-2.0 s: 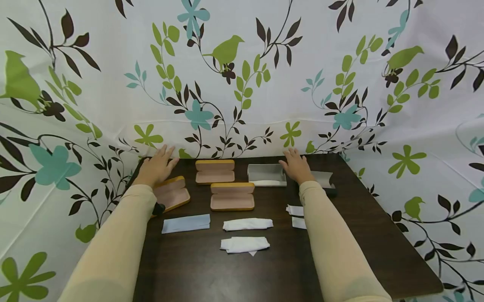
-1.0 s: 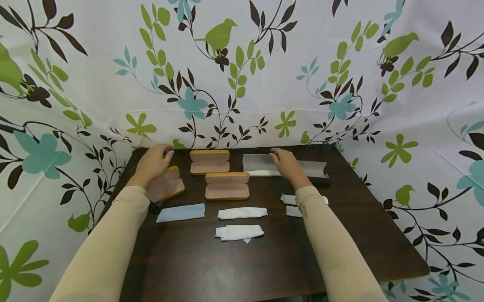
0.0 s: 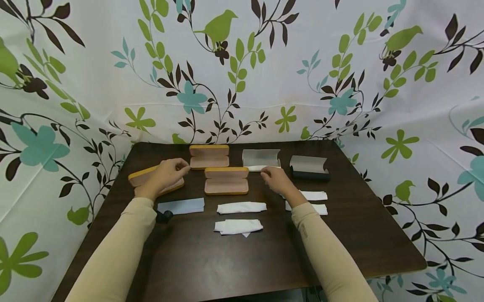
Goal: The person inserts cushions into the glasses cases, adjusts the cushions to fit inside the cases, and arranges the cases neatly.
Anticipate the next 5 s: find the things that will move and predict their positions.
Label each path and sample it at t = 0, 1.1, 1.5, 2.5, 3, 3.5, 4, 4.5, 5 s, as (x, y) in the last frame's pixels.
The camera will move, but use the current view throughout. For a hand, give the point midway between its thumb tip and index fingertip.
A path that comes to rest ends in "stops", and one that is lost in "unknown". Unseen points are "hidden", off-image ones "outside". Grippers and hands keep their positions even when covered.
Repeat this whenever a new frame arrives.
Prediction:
folded white cloth: (242, 207) (242, 207) (242, 207) (239, 208) (238, 207) (235, 200) (231, 196) (227, 191) (226, 188)
left hand: (185, 168) (214, 190) (222, 203) (221, 212) (221, 208) (218, 203) (213, 197) (209, 190) (207, 186)
right hand: (259, 174) (260, 205) (258, 210) (259, 212) (257, 211) (255, 206) (250, 200) (245, 195) (243, 191)

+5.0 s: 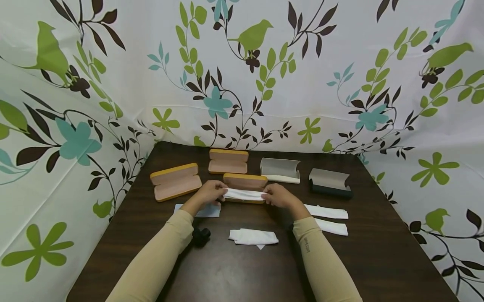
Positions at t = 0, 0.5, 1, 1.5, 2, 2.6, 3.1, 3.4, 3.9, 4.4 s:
left hand: (225, 191) (223, 186) (224, 188) (224, 189) (226, 195) (224, 194) (227, 177) (226, 179) (223, 184) (223, 187)
right hand: (262, 200) (261, 195) (262, 198) (259, 194) (256, 203) (261, 196) (260, 181) (258, 187) (259, 190) (261, 194)

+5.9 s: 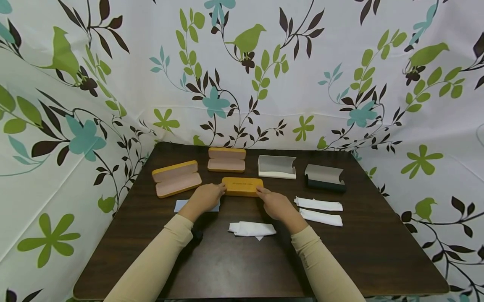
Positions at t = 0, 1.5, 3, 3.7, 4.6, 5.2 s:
folded white cloth with protruding corner: (253, 229) (253, 229) (254, 223) (251, 219) (249, 213) (249, 210)
left hand: (223, 192) (230, 196) (237, 225) (237, 220) (231, 216) (233, 211)
right hand: (259, 199) (262, 204) (266, 225) (265, 221) (262, 215) (263, 211)

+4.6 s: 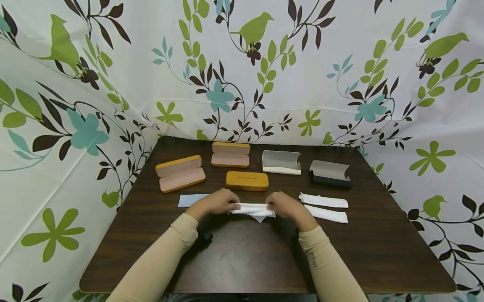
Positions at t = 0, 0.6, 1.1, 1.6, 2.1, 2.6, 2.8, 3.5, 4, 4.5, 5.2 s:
folded white cloth with protruding corner: (253, 210) (253, 206) (252, 202) (249, 198) (247, 194) (244, 188) (243, 186) (240, 179) (237, 173) (234, 170) (232, 164)
left hand: (236, 212) (237, 208) (235, 205) (233, 201) (232, 197) (230, 191) (229, 189) (225, 179) (223, 173) (220, 171) (218, 164)
right hand: (267, 212) (268, 208) (266, 204) (263, 199) (262, 196) (258, 190) (257, 188) (253, 180) (251, 175) (248, 172) (245, 166)

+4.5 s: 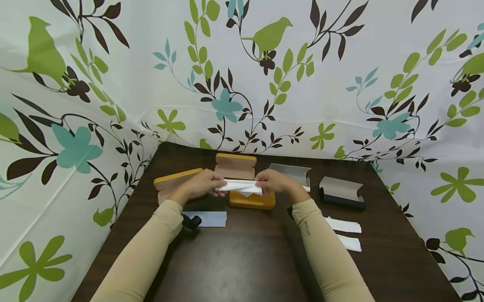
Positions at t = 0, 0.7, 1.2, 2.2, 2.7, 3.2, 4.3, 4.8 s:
folded white cloth with protruding corner: (240, 186) (238, 179) (237, 175) stops
left hand: (224, 187) (222, 179) (222, 173) (222, 169) (220, 170) (217, 172) (216, 175) (217, 177)
right hand: (254, 189) (252, 182) (249, 176) stops

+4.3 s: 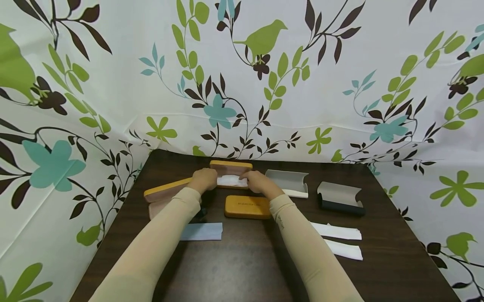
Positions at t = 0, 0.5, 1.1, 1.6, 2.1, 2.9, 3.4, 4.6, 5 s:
left hand: (210, 183) (211, 185) (209, 189) (211, 187) (212, 161) (215, 173) (214, 176) (215, 191) (217, 189)
right hand: (241, 181) (244, 181) (243, 185) (241, 188) (243, 162) (242, 174) (242, 178) (241, 190) (241, 190)

